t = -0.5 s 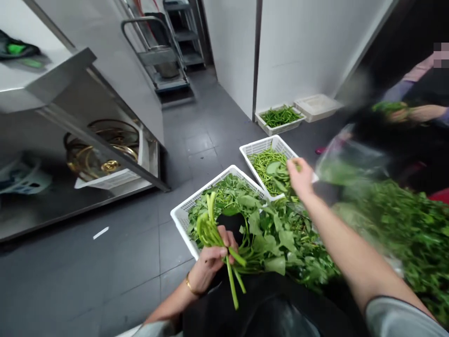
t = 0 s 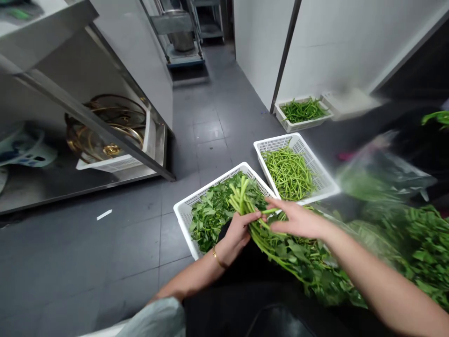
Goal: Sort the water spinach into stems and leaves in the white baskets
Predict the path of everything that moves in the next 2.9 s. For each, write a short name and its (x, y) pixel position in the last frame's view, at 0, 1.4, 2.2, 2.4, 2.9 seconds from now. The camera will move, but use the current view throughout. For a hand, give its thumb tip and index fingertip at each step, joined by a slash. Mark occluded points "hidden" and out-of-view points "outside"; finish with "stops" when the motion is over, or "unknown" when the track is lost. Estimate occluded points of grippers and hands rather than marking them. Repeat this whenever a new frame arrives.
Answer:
bunch of water spinach: (274, 239) (345, 320) (321, 308) (342, 320) (344, 333)
left hand: (262, 214)/(261, 213) (355, 306)/(359, 289) (343, 273)/(334, 262) (335, 285)/(327, 272) (358, 319)/(343, 297)
right hand: (268, 214)/(264, 196) (354, 325)/(337, 289) (348, 328)/(340, 307) outside/(400, 330) (361, 327)/(343, 297)

